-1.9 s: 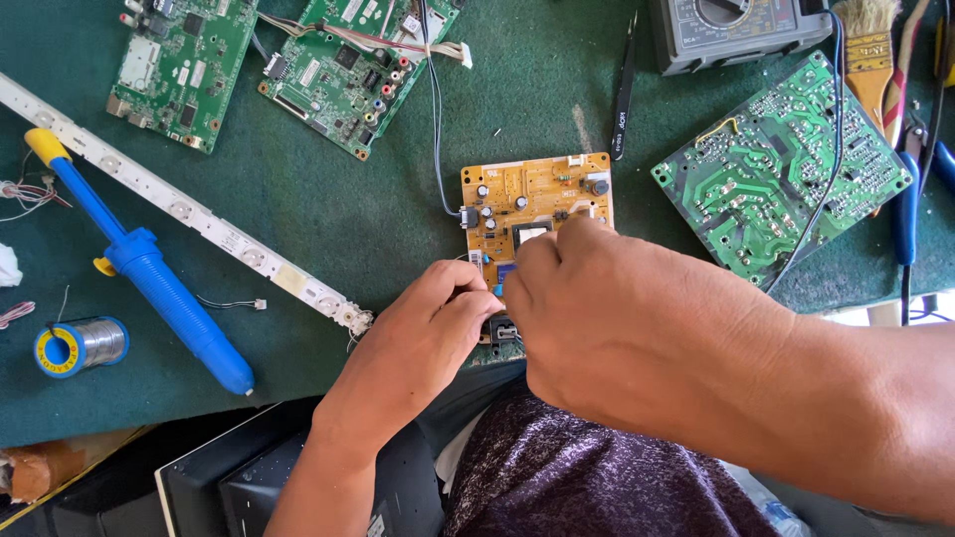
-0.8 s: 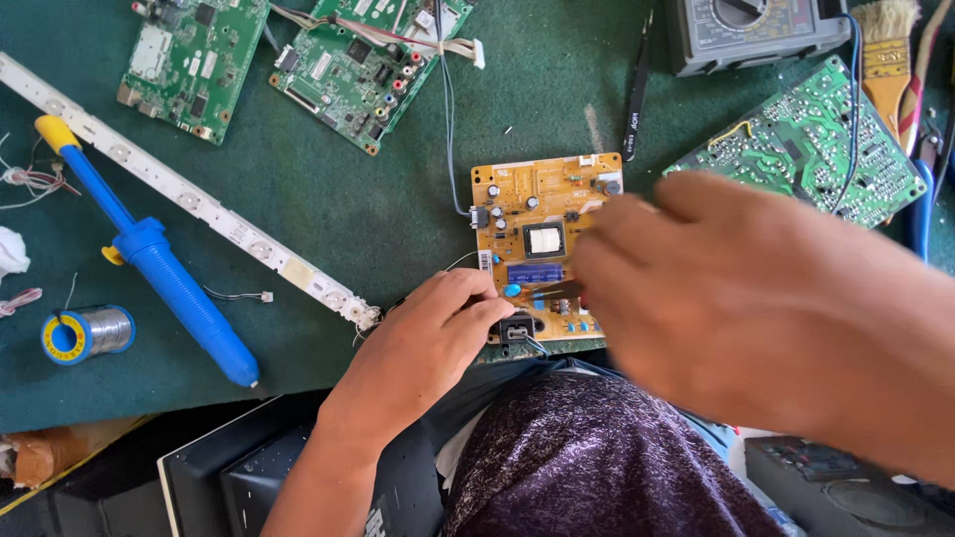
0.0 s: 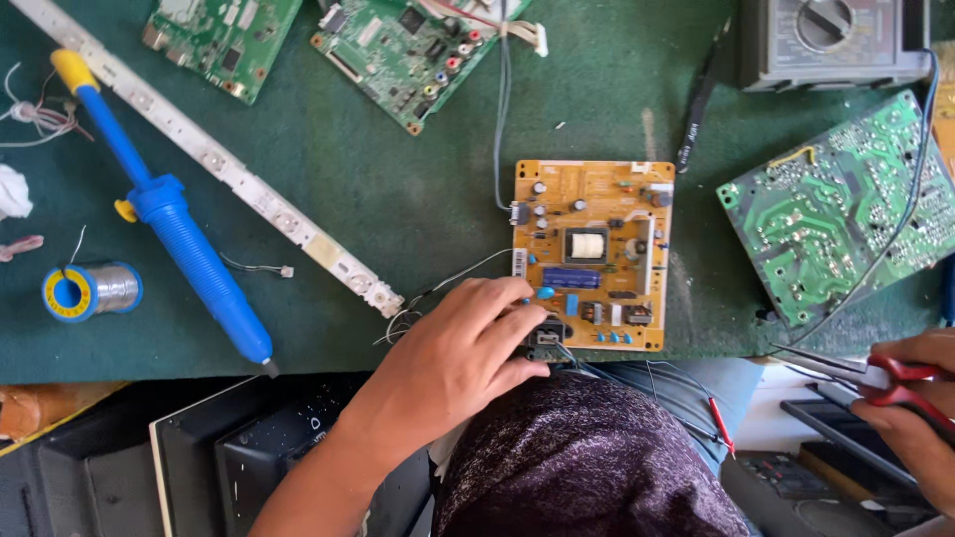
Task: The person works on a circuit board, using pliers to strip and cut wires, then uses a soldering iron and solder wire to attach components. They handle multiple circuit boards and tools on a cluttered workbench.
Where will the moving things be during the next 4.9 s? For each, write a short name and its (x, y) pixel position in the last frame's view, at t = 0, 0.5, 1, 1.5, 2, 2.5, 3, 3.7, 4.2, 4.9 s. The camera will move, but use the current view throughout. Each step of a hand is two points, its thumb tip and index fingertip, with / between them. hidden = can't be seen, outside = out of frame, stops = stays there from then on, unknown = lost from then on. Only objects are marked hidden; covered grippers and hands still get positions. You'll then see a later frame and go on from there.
power supply circuit board, yellow top and green underside: (591, 254) (599, 260) (652, 276) (619, 289) (606, 276) (613, 276) (678, 158) (656, 309) (614, 358) (714, 377)
red-handled needle-nose pliers: (880, 380) (855, 396) (806, 377) (706, 374) (710, 376) (761, 369) outside (867, 272) (789, 339) outside
left hand: (547, 369)/(540, 316) (558, 372)/(543, 322) (594, 350)/(580, 303) (588, 392)/(570, 351) (576, 408)/(547, 340) (583, 415)/(565, 341) (651, 248)/(585, 205) (551, 388)/(541, 319) (550, 427)/(517, 341) (864, 390)/(722, 289)
right hand: (862, 402)/(876, 362) (833, 427)/(855, 404) (752, 394)/(793, 387) (699, 375)/(718, 386) (697, 366)/(725, 388) (721, 347)/(767, 389) (819, 73)/(857, 52) (773, 327)/(822, 318) (726, 374)/(760, 363) (881, 381)/(846, 329)

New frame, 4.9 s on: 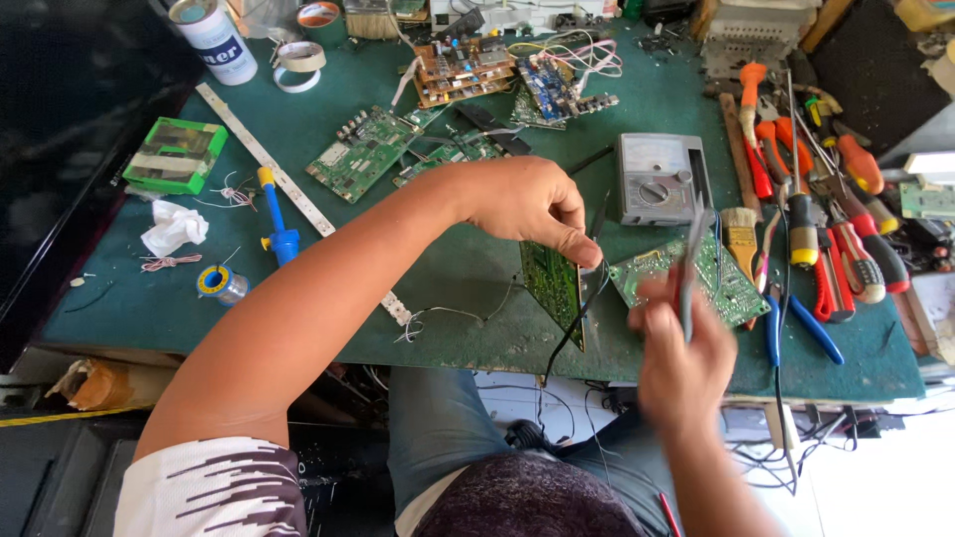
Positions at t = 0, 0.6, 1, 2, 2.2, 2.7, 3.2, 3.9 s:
power supply circuit board, yellow top and green underside: (557, 283) (570, 286) (571, 276) (521, 298) (521, 299) (512, 311) (509, 311) (505, 315)
red-handled needle-nose pliers: (686, 276) (648, 248) (657, 254) (617, 305) (615, 308) (599, 318) (593, 319) (585, 311)
left hand: (596, 263)/(563, 253) (623, 245)/(589, 251) (642, 255)/(601, 252) (600, 320)/(551, 282) (600, 323)/(543, 274) (581, 338)/(558, 283) (570, 338)/(554, 287) (578, 346)/(537, 277)
right hand: (645, 307)/(638, 295) (619, 265)/(622, 276) (626, 273)/(629, 280) (591, 325)/(596, 326) (588, 327)/(592, 322) (569, 340)/(576, 349) (560, 346)/(568, 345) (554, 348)/(568, 349)

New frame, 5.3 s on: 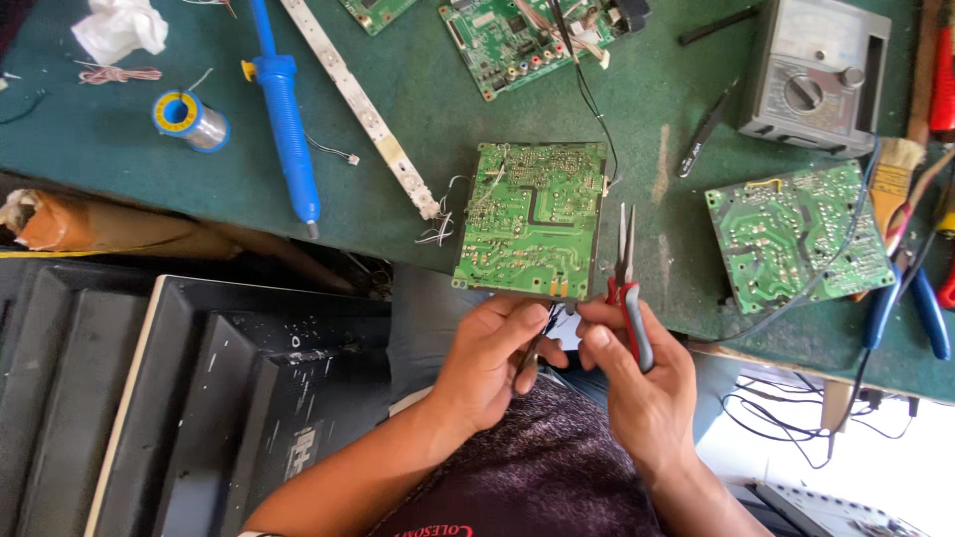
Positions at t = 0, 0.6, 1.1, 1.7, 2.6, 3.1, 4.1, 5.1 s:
power supply circuit board, yellow top and green underside: (531, 219) (501, 223) (499, 228) (499, 235) (498, 248) (499, 242) stops
red-handled needle-nose pliers: (624, 291) (640, 312) (677, 312) (651, 306) (635, 317) (624, 313) (590, 309) (641, 240)
left hand: (542, 309)/(549, 311) (527, 304)/(532, 322) (540, 313)/(545, 292) (541, 321)/(541, 320) (545, 336)/(547, 335) (544, 329)/(546, 328) stops
right hand: (596, 332)/(586, 309) (611, 353)/(600, 324) (682, 336)/(642, 317) (636, 331)/(652, 315) (620, 332)/(634, 327) (608, 324)/(625, 322) (574, 319)/(599, 322) (624, 266)/(649, 260)

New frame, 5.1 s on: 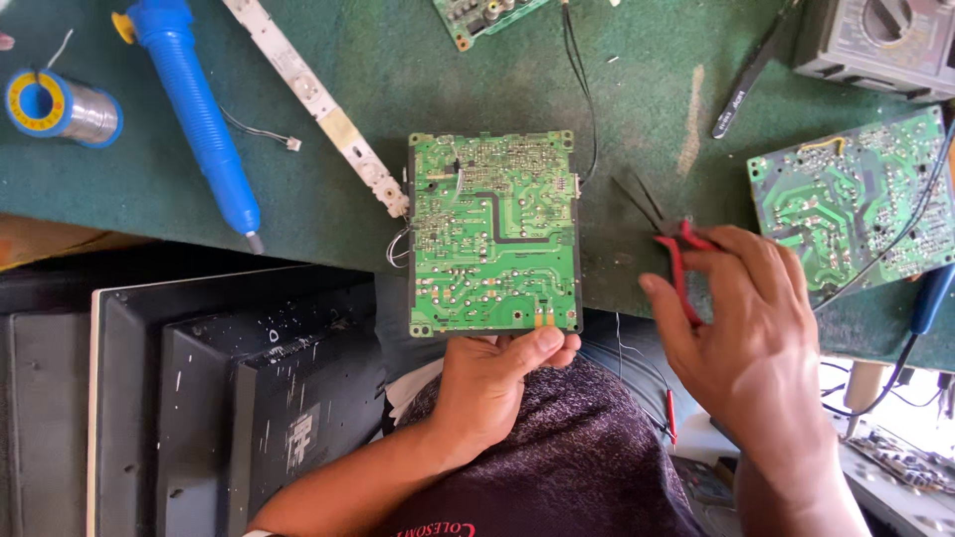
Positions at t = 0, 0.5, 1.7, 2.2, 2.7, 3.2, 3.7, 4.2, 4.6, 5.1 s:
red-handled needle-nose pliers: (675, 239) (681, 235) (681, 235) (709, 377) (580, 394) (579, 391) (588, 394) (663, 336) (639, 323) (656, 310)
left hand: (555, 335)/(555, 331) (547, 325)/(543, 312) (536, 324)/(534, 320) (556, 337)/(562, 332) (570, 338)/(567, 323) (572, 336)/(570, 319) (569, 336)/(563, 316) (568, 331)/(561, 318) (569, 327)/(559, 318) (560, 327)/(552, 311)
right hand: (652, 274)/(685, 266) (659, 281)/(695, 254) (652, 286)/(697, 264) (753, 423)/(712, 397) (608, 391)/(584, 427) (602, 382)/(589, 420) (617, 381)/(591, 441) (665, 353)/(678, 325) (646, 341)/(649, 317) (659, 327)/(667, 302)

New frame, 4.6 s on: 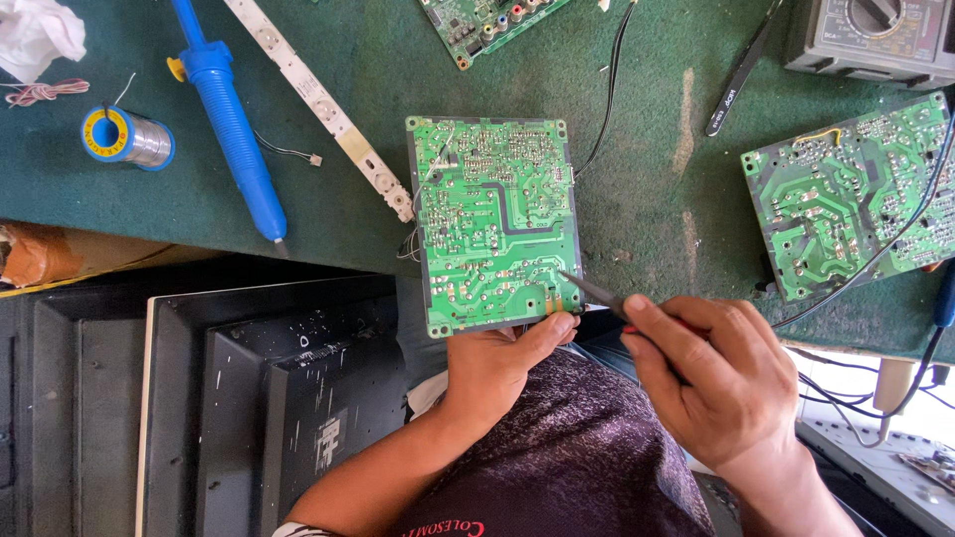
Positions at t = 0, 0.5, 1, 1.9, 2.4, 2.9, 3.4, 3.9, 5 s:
power supply circuit board, yellow top and green underside: (495, 224) (497, 221) (492, 197) (522, 184) (513, 196) (501, 217) (505, 222) (510, 226) (518, 240)
red-handled needle-nose pliers: (633, 313) (649, 300) (651, 251) (655, 211) stops
left hand: (567, 320)/(558, 312) (557, 319)/(550, 305) (496, 283)/(519, 271) (408, 263)/(470, 250) (471, 274)/(511, 268) (528, 292)/(528, 298) (545, 310)/(543, 298) (550, 317)/(547, 305) (544, 346)/(540, 336)
right hand: (635, 328)/(634, 303) (646, 313)/(650, 287) (648, 255)/(652, 232) (552, 251)/(534, 229) (552, 281)/(564, 242) (575, 294)/(579, 268) (575, 303)/(587, 279) (587, 302)/(592, 289) (660, 242)/(672, 236)

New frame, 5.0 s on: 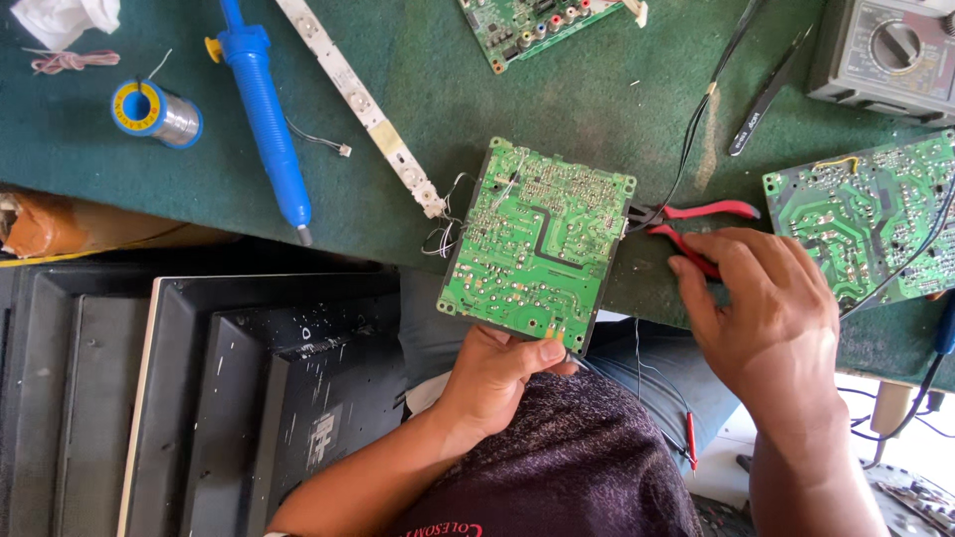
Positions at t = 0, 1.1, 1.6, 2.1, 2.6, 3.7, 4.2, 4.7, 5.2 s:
power supply circuit board, yellow top and green underside: (539, 243) (539, 244) (515, 267) (540, 212) (535, 255) stops
blue and yellow spool of solder wire: (157, 113) (157, 113) (157, 113) (318, 153) (554, 211) (562, 256) (558, 248) (549, 245) (537, 231)
left hand: (559, 349)/(555, 339) (553, 348)/(552, 341) (556, 339)/(556, 318) (554, 349)/(556, 339) (575, 351)/(571, 346) (571, 348)/(572, 335) (560, 344)/(553, 300) (565, 344)/(562, 325) (564, 345)/(566, 339)
right hand: (683, 253)/(695, 248) (688, 280)/(698, 278) (426, 252)/(424, 219) (156, 143)/(91, 126) (498, 231)/(540, 187) (583, 348)/(596, 230) (577, 305)/(596, 181) (585, 299)/(572, 222) (602, 208)/(591, 207)

